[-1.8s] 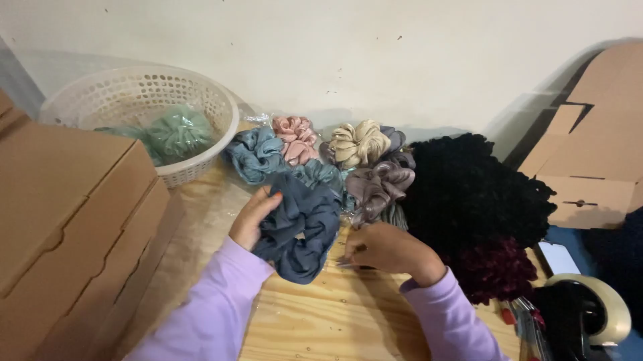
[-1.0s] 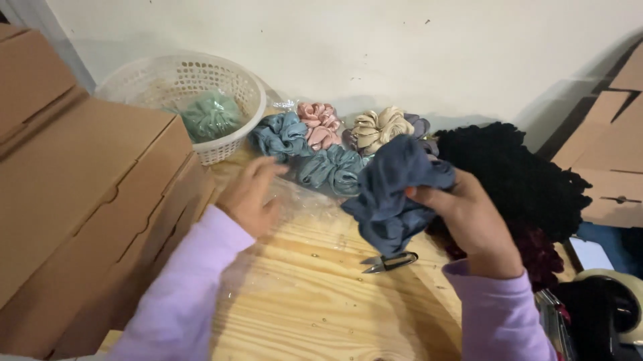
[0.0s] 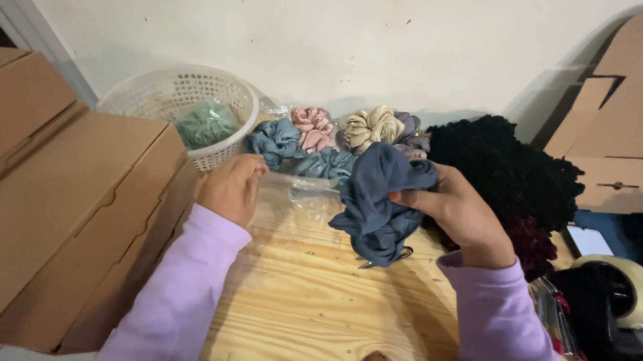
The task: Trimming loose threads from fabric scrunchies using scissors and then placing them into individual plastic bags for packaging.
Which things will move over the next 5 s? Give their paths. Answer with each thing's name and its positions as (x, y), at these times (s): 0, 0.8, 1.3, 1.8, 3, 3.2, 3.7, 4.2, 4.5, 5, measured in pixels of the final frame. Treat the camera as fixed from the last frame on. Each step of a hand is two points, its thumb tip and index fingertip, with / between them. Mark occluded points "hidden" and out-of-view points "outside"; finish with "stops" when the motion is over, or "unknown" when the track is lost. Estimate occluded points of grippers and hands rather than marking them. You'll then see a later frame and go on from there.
navy blue scrunchie: (382, 204) (384, 200) (374, 205) (362, 207) (354, 298) (365, 286) (357, 269) (363, 270) (406, 190) (362, 235)
clear plastic bag: (296, 196) (289, 218) (297, 174) (305, 180) (280, 228) (289, 228) (320, 244) (330, 256) (337, 272) (328, 272)
left hand: (260, 174)/(262, 172) (269, 232)/(261, 226) (281, 166)/(271, 163) (284, 188)/(265, 173) (279, 174)/(286, 173) (294, 190)/(292, 189) (318, 218)/(341, 182) (315, 234)/(322, 239) (322, 247)/(331, 249) (329, 236)/(333, 240)
right hand: (379, 198)/(382, 185) (388, 192)/(391, 181) (371, 205)/(373, 185) (364, 206)/(366, 170) (351, 285)/(347, 283) (365, 276)/(361, 264) (374, 260)/(357, 248) (381, 258)/(359, 249) (420, 188)/(428, 172) (353, 249)/(335, 208)

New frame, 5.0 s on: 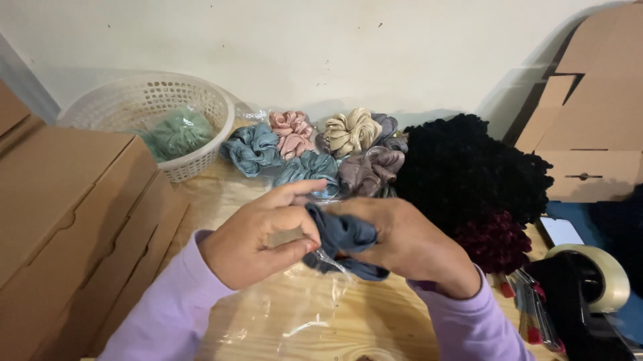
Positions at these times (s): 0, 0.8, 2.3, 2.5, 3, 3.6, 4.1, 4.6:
navy blue scrunchie: (344, 241) (337, 209) (345, 256) (330, 239) (335, 286) (331, 281) (340, 279) (327, 249)
clear plastic bag: (299, 291) (300, 276) (335, 260) (323, 248) (331, 275) (331, 269) (339, 266) (334, 240)
left hand: (310, 244)/(314, 247) (304, 212)/(292, 189) (341, 227)/(343, 198) (310, 204)/(319, 193) (334, 258)/(334, 202) (335, 265)/(340, 234) (358, 271)/(368, 232) (326, 234)/(328, 215)
right hand: (334, 255)/(315, 215) (331, 226)/(321, 190) (346, 229)/(339, 210) (365, 235)/(351, 194) (355, 255)/(334, 259) (357, 256)/(331, 253) (367, 248)/(331, 244) (378, 209)/(363, 197)

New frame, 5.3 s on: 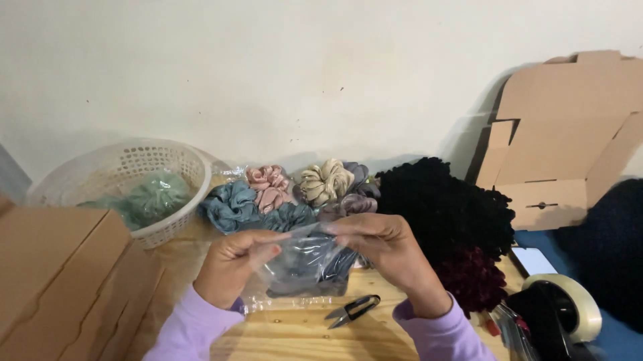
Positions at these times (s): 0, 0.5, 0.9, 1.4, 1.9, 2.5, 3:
navy blue scrunchie: (309, 265) (307, 271) (310, 270) (299, 271) (311, 269) (308, 260) (308, 251)
left hand: (278, 251)/(283, 237) (271, 260)/(268, 270) (257, 252)/(246, 266) (254, 256)/(244, 269) (281, 255)/(284, 244) (256, 255)/(273, 233) (277, 264)/(282, 254)
right hand: (336, 241)/(328, 226) (332, 239)/(323, 233) (326, 235)/(323, 233) (325, 244)/(320, 242) (333, 233)/(323, 227) (338, 238)/(329, 256) (343, 236)/(327, 254)

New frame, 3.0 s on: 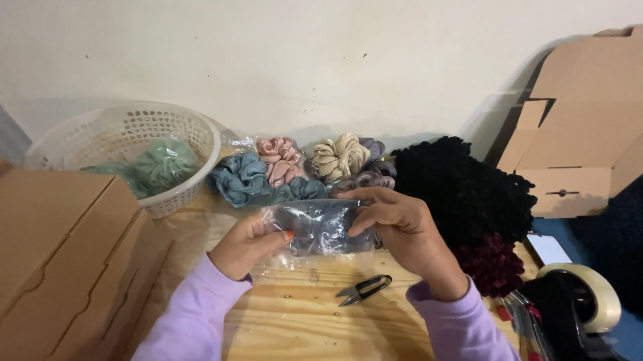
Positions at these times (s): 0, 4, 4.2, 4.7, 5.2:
navy blue scrunchie: (321, 229) (156, 174) stops
black thread snips: (365, 290) (365, 290) (365, 290) (365, 290) (361, 270)
clear plastic bag: (318, 234) (153, 170) stops
pink satin scrunchie: (280, 159) (289, 161) (295, 165) (299, 222) (278, 216)
left hand: (288, 241)/(293, 230) (248, 337)/(257, 308) (265, 279)/(272, 251) (298, 216)/(289, 222) (284, 202)/(280, 190)
right hand: (362, 215)/(345, 234) (303, 168)/(307, 171) (309, 159)/(309, 160) (344, 240)/(343, 233) (355, 271)/(364, 277)

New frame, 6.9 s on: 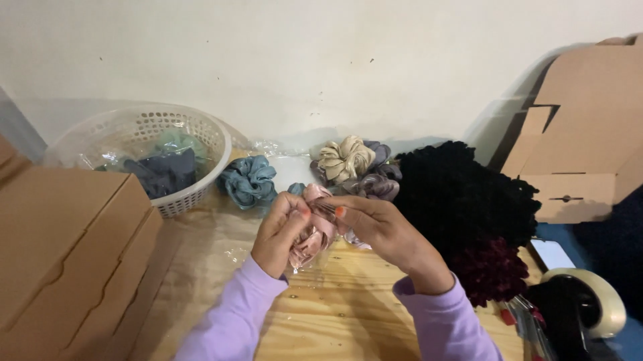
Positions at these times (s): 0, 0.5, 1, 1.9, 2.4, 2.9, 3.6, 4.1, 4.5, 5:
black thread snips: (329, 210) (322, 218) (324, 217) (335, 222) (333, 219) (340, 211) (334, 221) (345, 210) (339, 218) (339, 221)
pink satin scrunchie: (312, 227) (306, 209) (309, 217) (316, 208) (315, 208) (314, 213) (315, 211) (316, 209) (317, 210) (313, 212)
left hand: (306, 212)/(304, 217) (314, 218)/(309, 206) (311, 217)/(307, 186) (325, 228)/(318, 224) (323, 229)/(308, 212) (303, 215)/(295, 211) (304, 220)/(293, 222) (309, 219)/(315, 217) (307, 223)/(312, 230) (305, 222)/(303, 224)
right hand: (339, 213)/(318, 201) (335, 226)/(319, 209) (338, 219)/(319, 203) (348, 222)/(327, 213) (345, 226)/(327, 211) (352, 214)/(333, 203) (347, 226)/(326, 208) (359, 213)/(336, 199) (347, 222)/(327, 207) (352, 223)/(332, 211)

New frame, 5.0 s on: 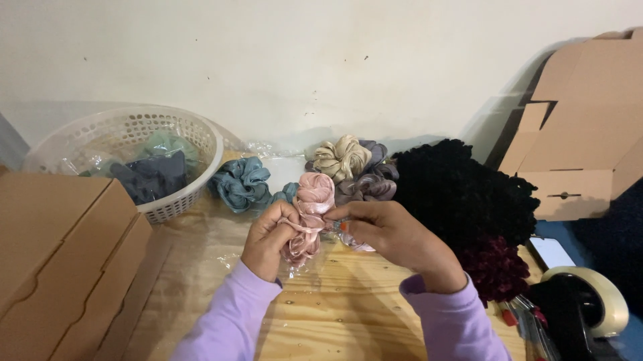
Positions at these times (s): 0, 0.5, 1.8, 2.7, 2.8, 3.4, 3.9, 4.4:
left hand: (301, 224)/(299, 227) (311, 221)/(297, 233) (307, 225)/(309, 213) (310, 229)/(306, 222) (310, 230)/(306, 220) (311, 234)/(309, 225) (309, 232)/(311, 213) (308, 231)/(307, 214)

